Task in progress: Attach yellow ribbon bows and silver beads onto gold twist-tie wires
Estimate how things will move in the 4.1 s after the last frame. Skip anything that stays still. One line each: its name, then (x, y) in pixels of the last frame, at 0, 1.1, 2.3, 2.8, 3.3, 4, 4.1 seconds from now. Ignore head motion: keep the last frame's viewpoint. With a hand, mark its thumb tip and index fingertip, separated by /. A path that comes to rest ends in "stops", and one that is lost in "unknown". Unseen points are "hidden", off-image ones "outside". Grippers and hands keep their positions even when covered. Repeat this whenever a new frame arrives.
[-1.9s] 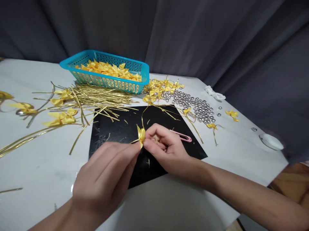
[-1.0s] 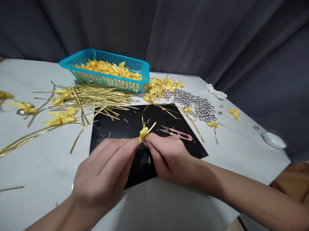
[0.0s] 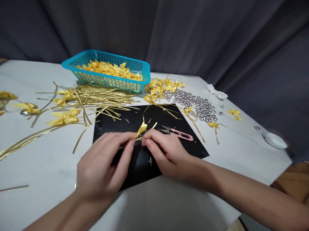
yellow ribbon bow with silver bead and gold tie: (141, 130) (145, 138) (148, 145) (149, 149) (142, 141) (144, 144) (143, 143)
left hand: (127, 141)/(134, 138) (137, 159)/(144, 148) (137, 162)/(142, 157) (136, 165)/(141, 161) (132, 152)/(134, 157) (135, 153)/(140, 161) (134, 151)/(139, 159)
right hand: (145, 141)/(142, 148) (146, 147)/(143, 158) (142, 152)/(129, 156) (141, 154)/(128, 154) (140, 152)/(138, 159) (144, 149)/(151, 165) (143, 149)/(149, 164)

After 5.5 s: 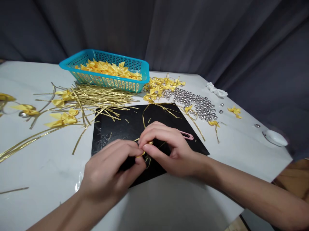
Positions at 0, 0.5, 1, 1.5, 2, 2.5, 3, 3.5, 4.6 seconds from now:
yellow ribbon bow with silver bead and gold tie: (144, 150) (143, 153) (142, 148) (140, 144) (138, 143) (140, 149) (147, 152) (150, 153) (152, 143)
left hand: (136, 152)/(142, 160) (138, 156)/(141, 166) (140, 159)/(140, 171) (131, 149)/(133, 153) (130, 145)/(133, 148) (132, 151)/(135, 156) (138, 157)/(137, 170) (135, 157)/(140, 166) (141, 150)/(144, 153)
right hand: (141, 146)/(140, 153) (144, 146)/(141, 156) (145, 155)/(143, 167) (136, 145)/(137, 151) (139, 139)/(134, 143) (134, 144)/(137, 145) (139, 142)/(143, 144) (141, 140)/(145, 145) (146, 134)/(148, 137)

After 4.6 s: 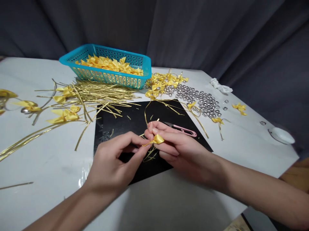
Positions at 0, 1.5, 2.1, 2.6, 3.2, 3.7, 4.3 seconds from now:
yellow ribbon bow with silver bead and gold tie: (155, 140) (145, 135) (144, 140) (144, 141) stops
left hand: (144, 146)/(147, 149) (142, 142)/(140, 141) (143, 147)/(139, 147) (143, 147)/(139, 148) (143, 148)/(138, 148) (142, 149)/(138, 149) (142, 149)/(139, 151)
right hand: (149, 131)/(151, 134) (148, 132)/(146, 131) (148, 142)/(144, 144) (147, 143)/(143, 145) (148, 144)/(144, 147) stops

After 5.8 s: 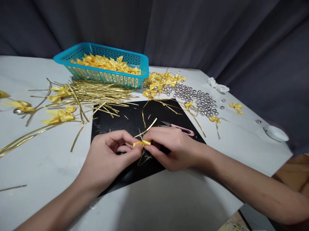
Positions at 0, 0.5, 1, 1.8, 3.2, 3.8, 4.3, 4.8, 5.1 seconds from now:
yellow ribbon bow with silver bead and gold tie: (142, 143) (142, 143) (141, 144) (142, 144) (149, 150) (137, 135) (141, 137) (141, 141) (142, 137)
left hand: (141, 149)/(137, 150) (141, 150)/(137, 151) (140, 149)/(136, 151) (142, 150)/(138, 151) (141, 157)/(141, 169) (135, 137)/(132, 138) (139, 140)/(139, 140) (141, 142)/(142, 144) (139, 141)/(140, 141)
right hand: (146, 147)/(142, 150) (146, 147)/(143, 151) (145, 147)/(142, 151) (145, 149)/(144, 152) (139, 140)/(145, 142) (138, 140)/(139, 137) (141, 140)/(142, 138) (141, 137)/(143, 138) (142, 141)/(142, 137)

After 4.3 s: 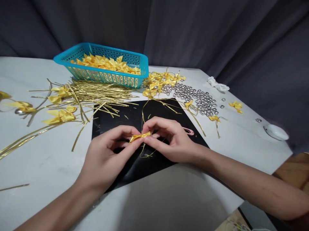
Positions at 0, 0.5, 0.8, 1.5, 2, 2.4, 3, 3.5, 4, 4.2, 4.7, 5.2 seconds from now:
yellow ribbon bow with silver bead and gold tie: (141, 136) (141, 140) (141, 136) (141, 137) (142, 136) (143, 138) (146, 146) (147, 144) (140, 136) stops
left hand: (138, 140)/(139, 139) (141, 142)/(142, 143) (139, 140)/(140, 141) (140, 142)/(144, 142) (137, 142)/(140, 141) (139, 144)/(140, 142) (137, 150)/(144, 152) (136, 147)/(140, 149) (133, 139)/(134, 139) (134, 142)/(137, 141) stops
right hand: (140, 139)/(141, 137) (140, 137)/(143, 137) (142, 140)/(142, 136) (139, 139)/(141, 139) (137, 138)/(142, 137) (139, 140)/(143, 138) (142, 135)/(142, 141) (141, 129)/(141, 136) (142, 139)/(137, 139) (145, 139)/(139, 141) (146, 141)/(139, 143) (144, 141)/(139, 144)

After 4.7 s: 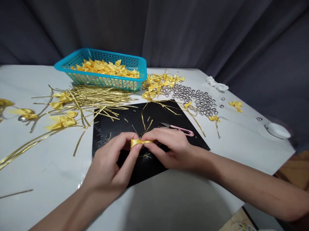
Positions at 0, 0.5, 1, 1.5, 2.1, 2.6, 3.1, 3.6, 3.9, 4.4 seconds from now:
yellow ribbon bow with silver bead and gold tie: (141, 142) (140, 141) (139, 142) (139, 143) (139, 143) (140, 144) (140, 145) (143, 141) (143, 148) (155, 149)
left hand: (134, 145)/(136, 146) (135, 144)/(136, 146) (136, 144)/(136, 147) (135, 146)/(137, 144) (136, 146)/(137, 147) (136, 147)/(138, 147) (136, 148)/(140, 148) (135, 149)/(141, 147) (136, 154)/(144, 151) (142, 157)/(147, 157)
right hand: (145, 144)/(139, 147) (144, 145)/(138, 147) (144, 145)/(139, 147) (144, 146)/(139, 148) (145, 146)/(138, 149) (145, 147)/(140, 149) (145, 146)/(140, 148) (141, 141)/(137, 144) (139, 139)/(140, 143) (143, 137)/(148, 143)

